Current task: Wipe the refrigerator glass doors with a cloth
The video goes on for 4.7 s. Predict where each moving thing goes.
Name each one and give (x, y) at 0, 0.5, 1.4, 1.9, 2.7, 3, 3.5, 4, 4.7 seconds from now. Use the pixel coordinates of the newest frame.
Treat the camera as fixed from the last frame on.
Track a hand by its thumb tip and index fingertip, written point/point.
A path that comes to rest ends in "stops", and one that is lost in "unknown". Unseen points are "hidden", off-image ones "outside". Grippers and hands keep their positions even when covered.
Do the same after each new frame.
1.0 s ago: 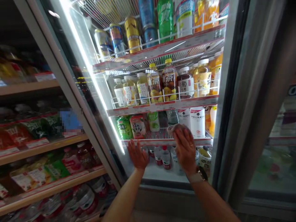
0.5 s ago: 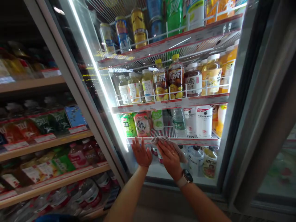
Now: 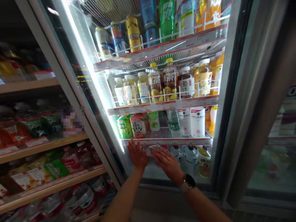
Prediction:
gray cleaning cloth: (157, 152) (189, 130) (160, 152) (184, 132) (161, 149) (185, 131) (162, 158) (172, 140) (161, 157)
right hand: (160, 160)/(151, 155) (184, 142)/(182, 131) (162, 161)/(153, 157) (180, 142)/(177, 132) (167, 154)/(158, 150) (181, 142)/(178, 132) (162, 166)/(151, 162) (175, 150)/(166, 143) (161, 164)/(149, 159)

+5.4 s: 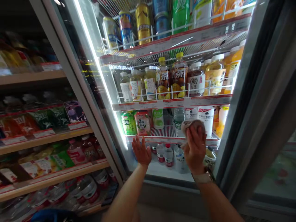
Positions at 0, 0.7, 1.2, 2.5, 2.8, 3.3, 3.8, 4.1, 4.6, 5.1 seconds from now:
gray cleaning cloth: (194, 129) (165, 159) (188, 134) (196, 131) (174, 148) (166, 149) (184, 137) (167, 153) (175, 138) (169, 158)
left hand: (148, 147)/(143, 138) (147, 146)/(142, 137) (147, 146)/(143, 138) (147, 146)/(143, 138) (147, 146)/(142, 138) (147, 146)/(142, 137) (147, 147)/(143, 138) (148, 146)/(142, 138) (149, 152)/(144, 145) (150, 144)/(148, 135)
right hand: (190, 142)/(188, 130) (162, 167)/(152, 164) (186, 145)/(184, 136) (191, 143)/(189, 132) (171, 155)/(161, 147) (170, 156)/(161, 151) (179, 147)/(175, 137) (166, 161)/(155, 154) (174, 150)/(168, 141) (164, 165)/(154, 160)

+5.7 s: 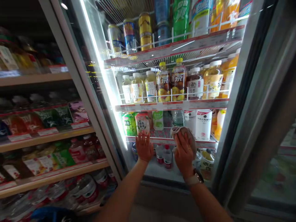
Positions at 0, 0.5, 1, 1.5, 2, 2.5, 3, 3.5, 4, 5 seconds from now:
gray cleaning cloth: (184, 136) (168, 159) (198, 132) (169, 159) (188, 134) (169, 152) (167, 148) (184, 137) (169, 159) (169, 159)
right hand: (180, 146)/(177, 135) (165, 166)/(154, 160) (190, 144)/(191, 132) (169, 166)/(156, 160) (186, 145)/(182, 135) (166, 160)/(156, 152) (170, 155)/(160, 149) (180, 145)/(176, 136) (165, 167)/(154, 161) (166, 165)/(154, 160)

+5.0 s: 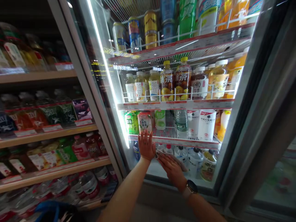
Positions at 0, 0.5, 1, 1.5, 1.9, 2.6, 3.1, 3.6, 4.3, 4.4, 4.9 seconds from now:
gray cleaning cloth: (171, 158) (168, 146) (182, 137) (173, 152) (172, 153) (169, 159) (196, 131) (175, 144) (179, 138) (193, 132) (179, 142)
right hand: (168, 165)/(156, 159) (173, 152)/(164, 145) (177, 146)/(174, 136) (169, 159)/(160, 150) (171, 162)/(159, 153) (165, 165)/(156, 161) (191, 142)/(190, 132) (171, 151)/(164, 143) (181, 148)/(173, 139) (191, 144)/(188, 133) (174, 151)/(167, 141)

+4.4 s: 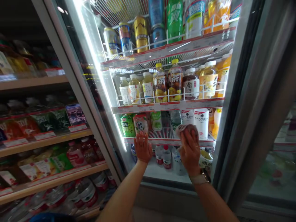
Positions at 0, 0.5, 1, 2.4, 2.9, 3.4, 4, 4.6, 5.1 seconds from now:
gray cleaning cloth: (187, 132) (175, 143) (163, 153) (166, 147) (179, 141) (169, 160) (197, 129) (166, 159) (199, 130)
right hand: (186, 144)/(182, 133) (170, 151)/(163, 142) (168, 160)/(159, 155) (172, 154)/(163, 147) (175, 149)/(169, 140) (167, 167)/(156, 162) (191, 141)/(192, 127) (165, 167)/(153, 162) (195, 143)/(195, 132)

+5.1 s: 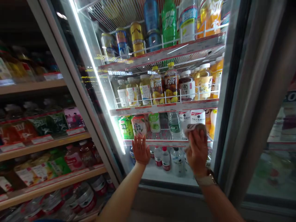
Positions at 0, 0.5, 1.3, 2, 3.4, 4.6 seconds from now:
gray cleaning cloth: (195, 131) (179, 136) (176, 138) (169, 151) (167, 149) (183, 133)
right hand: (192, 144)/(191, 133) (174, 145)/(171, 134) (179, 149)/(170, 140) (165, 158)/(156, 150) (163, 156)/(155, 147) (178, 145)/(176, 134)

